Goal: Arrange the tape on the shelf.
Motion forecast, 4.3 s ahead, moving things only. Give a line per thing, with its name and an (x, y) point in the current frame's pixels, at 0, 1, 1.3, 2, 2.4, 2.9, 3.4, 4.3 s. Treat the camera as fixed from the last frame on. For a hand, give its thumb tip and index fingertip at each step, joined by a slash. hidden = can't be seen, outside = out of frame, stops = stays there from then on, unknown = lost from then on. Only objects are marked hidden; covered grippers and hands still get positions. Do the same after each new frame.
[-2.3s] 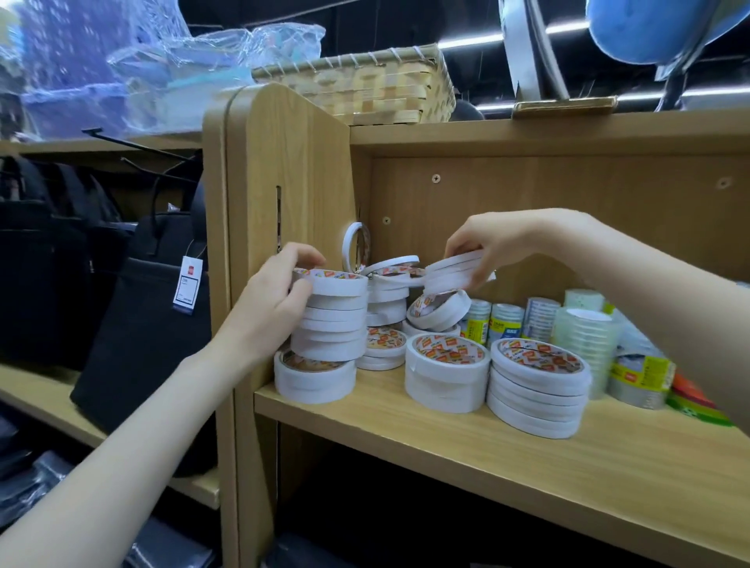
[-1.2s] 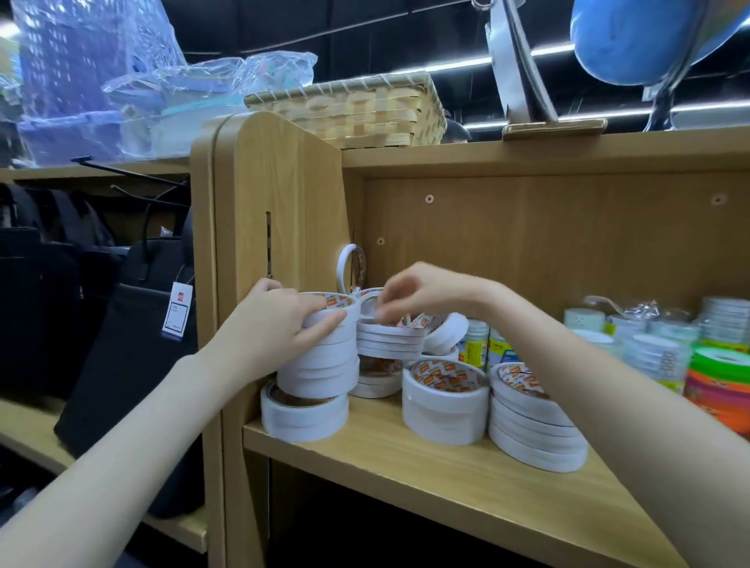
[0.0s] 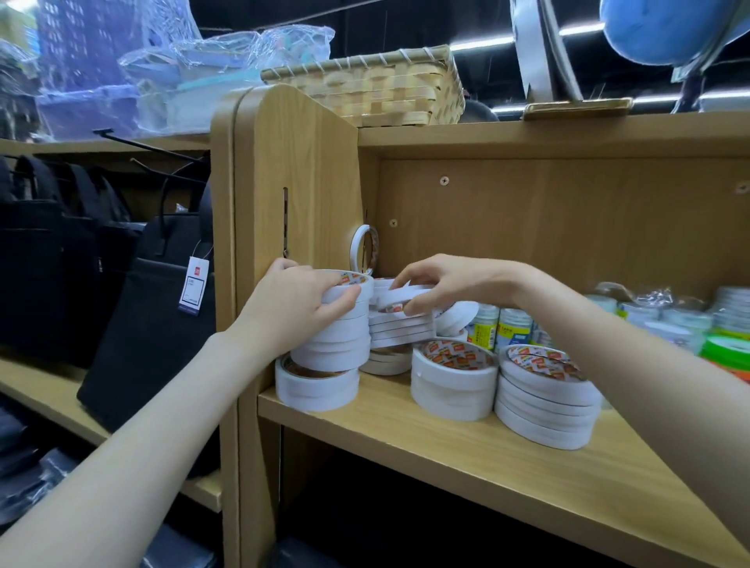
stack of thin white tape rolls: (401, 327) (401, 327) (406, 318) (423, 293) (451, 332) (438, 339) (437, 362) (429, 405)
pair of white tape rolls: (457, 317) (450, 297) (453, 265) (475, 271) (500, 262) (460, 275) (469, 278) (467, 295)
stack of wide white tape rolls: (334, 324) (341, 318) (345, 304) stops
white tape roll: (402, 296) (395, 283) stops
left hand: (357, 286)/(337, 292) (360, 283)/(338, 292) (416, 310)/(409, 272) (402, 333)/(411, 282) (416, 355)/(454, 302) (401, 366)/(416, 344) (434, 394)/(445, 384) (435, 435)/(438, 412)
right hand: (399, 312)/(389, 295) (472, 301)/(448, 290) (465, 290)/(473, 283) (479, 299)/(489, 292) (502, 288)/(510, 281) (468, 299)/(477, 291) (478, 303)/(487, 295) (478, 314)/(484, 305)

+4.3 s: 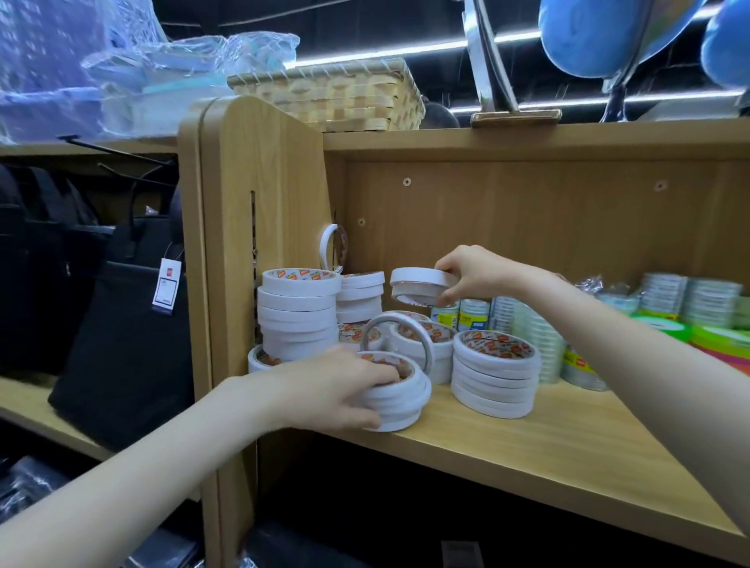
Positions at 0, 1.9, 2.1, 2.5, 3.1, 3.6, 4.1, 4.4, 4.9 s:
stack of thin white tape rolls: (390, 386) hidden (383, 380) (375, 375) stops
pair of white tape rolls: (422, 286) hidden (396, 306) (403, 304) stops
stack of wide white tape rolls: (299, 314) (299, 314) (299, 314) (299, 314) (330, 301) (330, 307) (326, 310) (331, 315) (335, 314)
white tape roll: (360, 280) (360, 280) (360, 280) (360, 280) (358, 280) (368, 262) (422, 283) (454, 318) (508, 339)

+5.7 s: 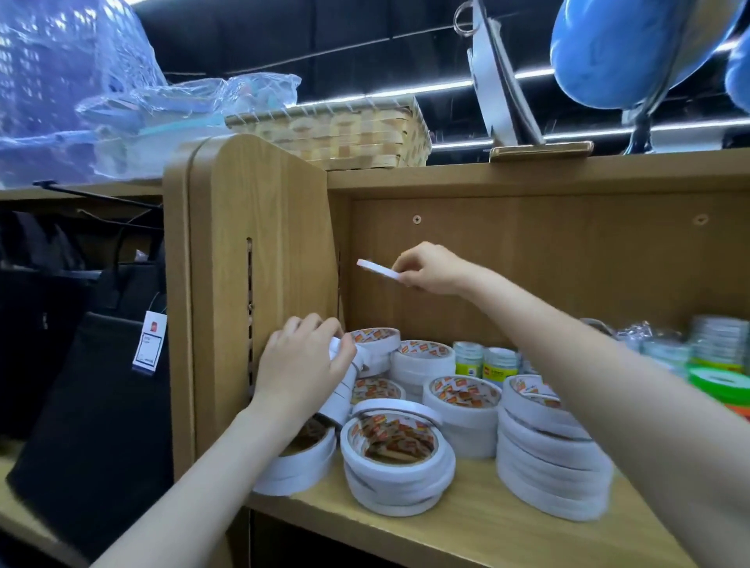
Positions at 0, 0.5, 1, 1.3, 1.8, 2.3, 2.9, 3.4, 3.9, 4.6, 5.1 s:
stack of wide white tape rolls: (339, 378) (338, 385) (340, 383) (344, 378) (342, 380) (344, 383) (344, 383) (317, 386) (315, 394) (362, 307) (361, 331)
thin white tape roll: (380, 269) (557, 394) (540, 389) stops
small bunch of white tape rolls: (374, 345) (374, 345) (374, 345) (360, 341) (347, 331) (339, 326) (363, 349) (365, 355) (354, 310) (420, 339) (422, 339)
left hand: (345, 336)/(331, 351) (345, 339)/(328, 352) (345, 340)/(331, 354) (340, 339)/(330, 351) (334, 327)/(318, 345) (336, 336)/(313, 346) (341, 337)/(326, 343) (303, 383)/(319, 322) (303, 410)/(324, 332) (347, 339)/(341, 294) (340, 355)/(358, 314)
right hand: (398, 277)/(390, 280) (580, 404)/(577, 404) (393, 355)/(371, 330) (380, 357)/(375, 349) (375, 362)/(378, 344) (375, 373)/(376, 356) (392, 349)/(360, 317) (356, 347)/(348, 345) (375, 329)/(371, 315) (423, 355)/(436, 347) (428, 359)/(430, 339)

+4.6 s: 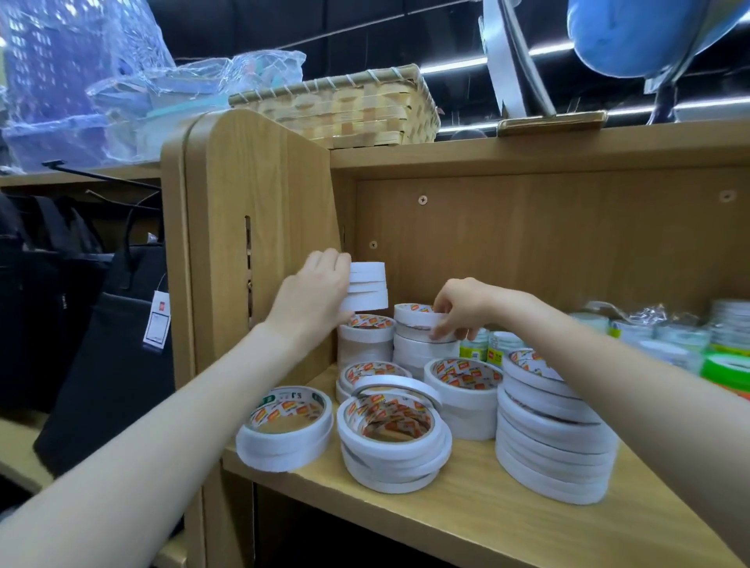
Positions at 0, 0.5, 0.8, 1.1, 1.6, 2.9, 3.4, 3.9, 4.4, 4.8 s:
stack of thin white tape rolls: (394, 437) (394, 437) (394, 437) (394, 437) (394, 437) (392, 436) (386, 442) (389, 436) (381, 323) (371, 360)
stack of wide white tape rolls: (361, 287) (362, 312) (372, 307) (371, 307) (373, 308) (361, 315) stops
left hand: (349, 320)/(342, 275) (343, 336)/(361, 296) (356, 309)/(379, 265) (332, 339)/(364, 297) (383, 332)/(387, 273) (315, 427)/(319, 416) (301, 463)/(306, 453) (327, 406)/(327, 397) (328, 382)/(328, 374) (330, 382)/(329, 367)
right hand: (425, 337)/(439, 330) (431, 341)/(433, 322) (430, 342)/(428, 310) (432, 345)/(418, 298) (423, 350)/(411, 306) (392, 393)/(392, 390) (401, 458)/(394, 438) (424, 475)/(435, 442) (397, 366)/(412, 332) (407, 395)/(364, 338)

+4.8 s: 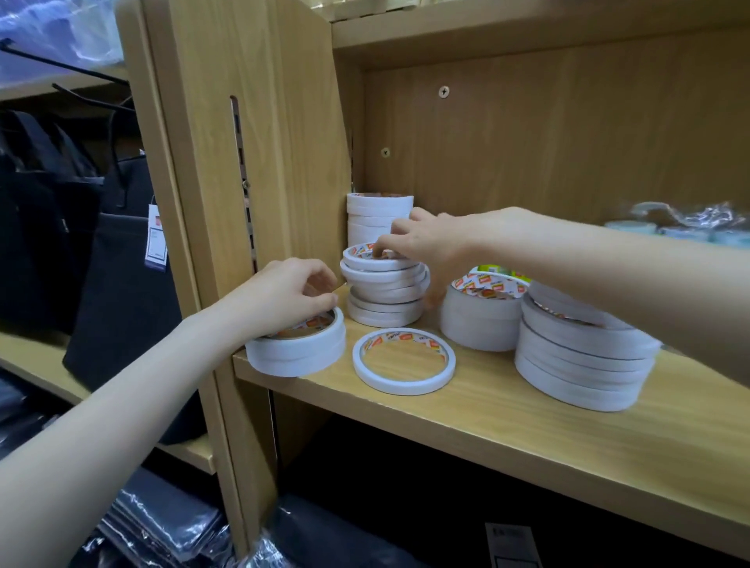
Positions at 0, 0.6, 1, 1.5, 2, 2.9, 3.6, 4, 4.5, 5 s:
stack of thin white tape rolls: (384, 274) (353, 272) (352, 272) (356, 276) (350, 273) stops
stack of three white tape rolls: (484, 310) (484, 310) (484, 310) (482, 314) (443, 307) (440, 182) (447, 196) stops
left hand: (341, 295)/(339, 282) (316, 269)/(315, 251) (331, 274)/(324, 244) (367, 257)/(366, 254) (324, 248)/(345, 243) (354, 224)/(373, 219) (365, 228)/(371, 190) (371, 214)/(378, 193) (374, 215)/(378, 203) (372, 229)/(372, 217)
right hand: (423, 309)/(376, 252) (382, 296)/(370, 253) (403, 264)/(389, 236) (454, 314)/(473, 306) (451, 336)/(444, 308) (460, 204)/(453, 178) (453, 192)/(454, 183) (455, 195)/(450, 191) (459, 194)/(454, 185) (458, 196)/(454, 185)

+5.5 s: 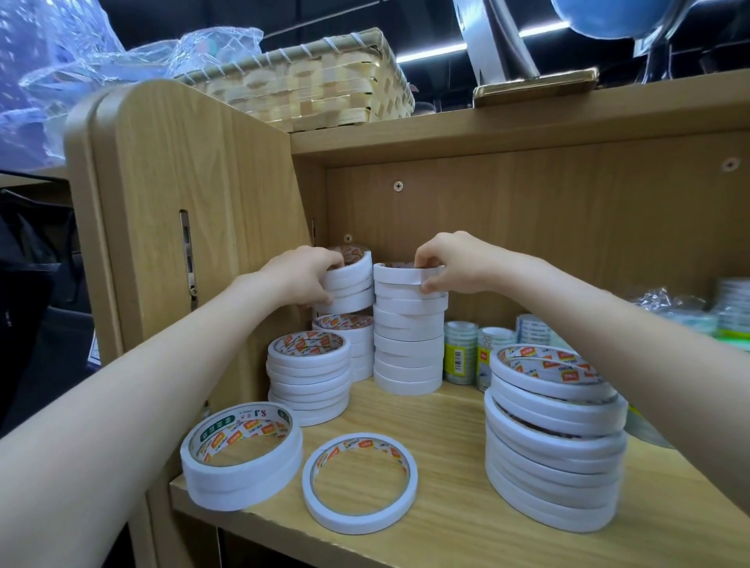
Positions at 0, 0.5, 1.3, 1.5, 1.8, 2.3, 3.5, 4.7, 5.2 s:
stack of wide white tape rolls: (343, 281) (329, 288) (413, 395) (413, 395) (413, 395) (413, 395) (413, 395) (413, 395) (405, 394)
stack of three white tape rolls: (410, 289) (410, 290) (407, 287) (397, 276) (337, 292) (344, 296) (347, 309) (342, 307) (334, 313)
left hand: (332, 297)/(338, 277) (309, 318)/(330, 288) (327, 329)/(335, 320) (318, 329)/(329, 332) (316, 328)/(328, 331) (327, 301)/(322, 250) (339, 302)/(352, 285) (321, 300)/(332, 276) (273, 489)/(281, 468)
right hand: (418, 288)/(415, 278) (427, 272)/(418, 245) (437, 312)/(426, 290) (432, 290)/(427, 275) (362, 307)/(358, 287) (383, 281)/(375, 267) (411, 327)/(406, 315) (416, 313)/(424, 305) (426, 420)/(381, 363)

